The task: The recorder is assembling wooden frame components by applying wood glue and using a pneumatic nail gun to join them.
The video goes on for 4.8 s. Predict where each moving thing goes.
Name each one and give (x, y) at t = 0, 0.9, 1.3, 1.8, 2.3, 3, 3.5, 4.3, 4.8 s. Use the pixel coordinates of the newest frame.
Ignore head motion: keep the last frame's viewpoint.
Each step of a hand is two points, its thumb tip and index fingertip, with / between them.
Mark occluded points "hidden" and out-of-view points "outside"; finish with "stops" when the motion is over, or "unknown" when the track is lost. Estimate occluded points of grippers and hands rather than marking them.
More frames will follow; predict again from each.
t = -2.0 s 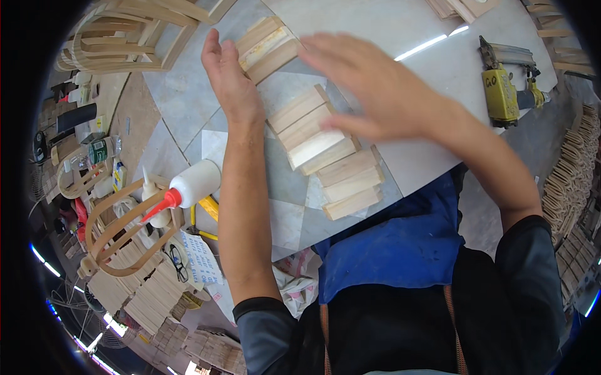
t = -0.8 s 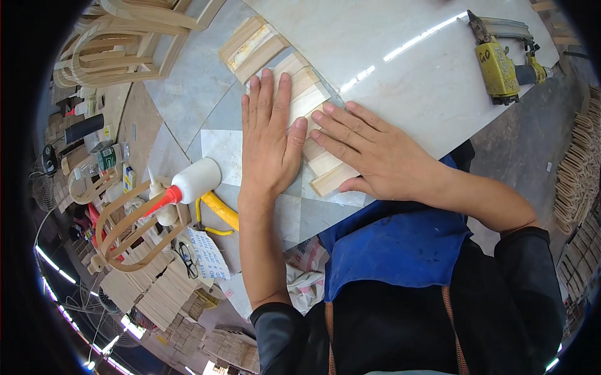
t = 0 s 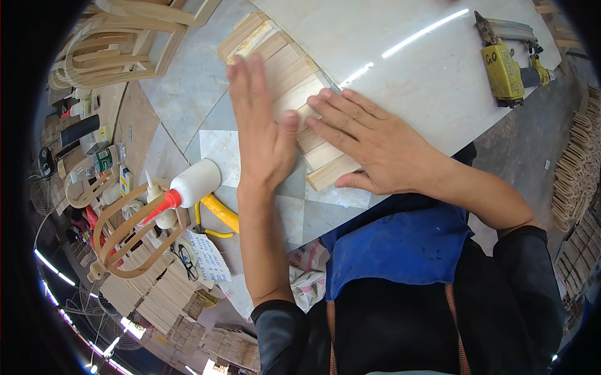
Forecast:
right hand: (339, 185)/(314, 119) (354, 170)/(347, 102) (356, 163)/(344, 93) (365, 159)/(358, 89) (358, 163)/(356, 89) (362, 163)/(359, 87) (368, 152)/(356, 88) (382, 127)/(367, 77) (358, 142)/(360, 83)

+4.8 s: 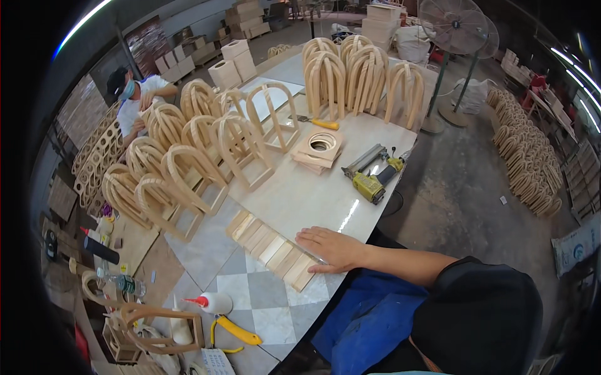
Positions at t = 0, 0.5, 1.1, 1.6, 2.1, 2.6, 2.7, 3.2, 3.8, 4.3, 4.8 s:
pinkish wooden slat: hidden hidden hidden hidden (333, 312) (320, 290) (317, 287) (314, 283) stops
pale wooden slat: hidden hidden hidden outside (327, 343) (293, 344) (300, 341) (325, 321) (325, 314) (321, 302) (320, 300)
tan wooden slat: hidden hidden hidden outside (334, 370) (284, 365) (290, 362) (303, 328) (299, 321) (292, 328) (291, 325)
left hand: (212, 292)/(215, 277) (238, 324)/(240, 308) outside outside (340, 337)/(321, 331) (302, 332)/(282, 334) (310, 330)/(290, 330) (339, 315)/(325, 305) (339, 312)/(327, 294) (322, 308)/(314, 299) (315, 304)/(311, 300)
right hand: (311, 269)/(300, 237) (309, 276)/(297, 246) (313, 269)/(300, 244) (328, 302)/(306, 290) (343, 307)/(325, 296) (333, 284)/(332, 280) (332, 281)/(331, 277) (336, 291)/(328, 283) (344, 302)/(328, 291) (339, 296)/(334, 298) (334, 289)/(334, 300)

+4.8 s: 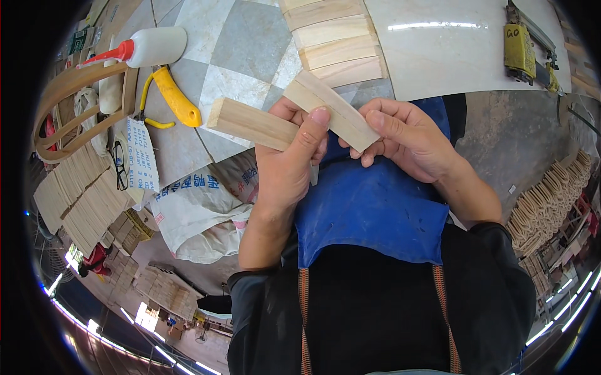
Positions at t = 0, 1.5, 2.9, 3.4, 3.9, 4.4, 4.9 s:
pale wooden slat: (332, 111) (304, 163) hidden (261, 144) (209, 92) (209, 95) (211, 101)
tan wooden slat: (255, 126) (247, 146) (301, 126) (381, 116) (343, 103) stops
left hand: (319, 113)/(318, 99) (298, 140)/(328, 154) (334, 160)/(334, 122) (234, 150)/(207, 98) (203, 108)/(188, 101) (255, 130)/(256, 121) (334, 116)/(325, 92)
right hand: (370, 113)/(352, 125) (336, 164)/(347, 175) (318, 153)/(306, 120) (385, 122)/(359, 89) (373, 106)/(355, 90) (381, 108)/(377, 93) (389, 104)/(393, 92)

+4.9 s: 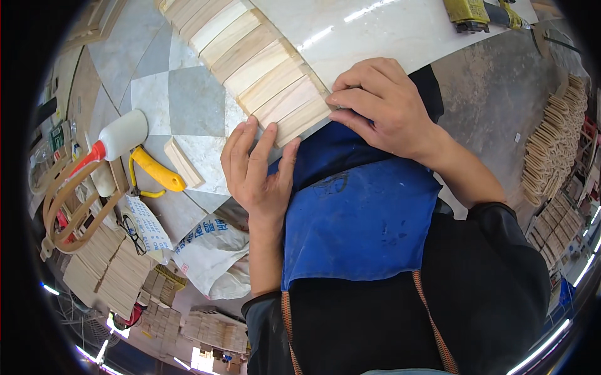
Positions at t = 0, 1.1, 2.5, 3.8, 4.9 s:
row of wooden slats: (235, 42) (233, 40) (234, 25) stops
white glue bottle with red nozzle: (120, 136) (120, 136) (133, 138) (183, 152) (205, 120)
pinkish wooden slat: (286, 102) (289, 119) hidden (267, 116) (267, 116)
tan wooden slat: (302, 120) (299, 134) hidden (291, 127) (291, 127)
left hand: (294, 142)/(275, 126) (299, 139)/(267, 117) (300, 126)/(278, 98) (320, 130)/(311, 86) (313, 122)/(300, 71)
right hand: (340, 113)/(337, 101) (295, 146)/(269, 77) (126, 115)/(141, 144) (268, 131)/(200, 72) (282, 101)/(218, 42)

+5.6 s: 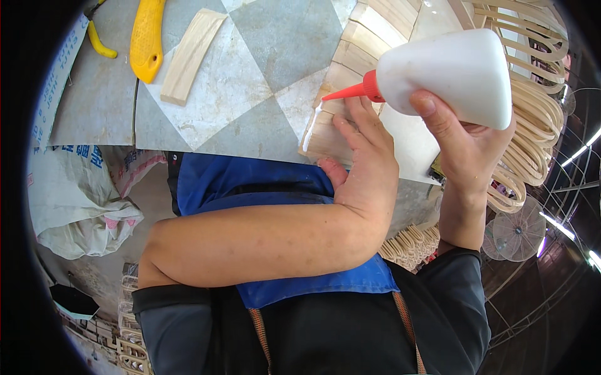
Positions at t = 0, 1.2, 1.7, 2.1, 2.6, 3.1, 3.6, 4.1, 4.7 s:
white glue bottle with red nozzle: (439, 78) (469, 14) (474, 2) outside outside outside outside outside (504, 28)
right hand: (409, 89)/(445, 48) (449, 8)/outside outside outside outside outside outside outside (501, 14)/(500, 20)

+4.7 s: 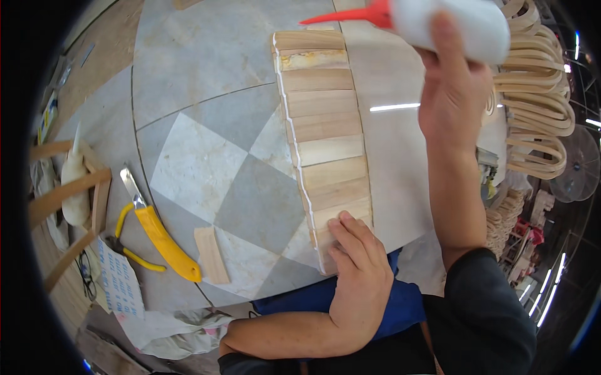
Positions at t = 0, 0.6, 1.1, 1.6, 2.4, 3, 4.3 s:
white glue bottle with red nozzle: (443, 25) (435, 69) (431, 66) (431, 66) (431, 86) (432, 113) (433, 195)
left hand: (353, 257)/(352, 229) (355, 260)/(351, 233) (353, 260)/(349, 233) (351, 262)/(352, 232) (342, 260)/(349, 230) (345, 253)/(349, 223) (326, 257)/(347, 221)
right hand: (427, 17)/(433, 11) (442, 65)/(429, 63) (435, 58)/(422, 58) (434, 57)/(420, 59) (435, 79)/(423, 78) (434, 111)/(419, 107) (434, 201)/(421, 184)

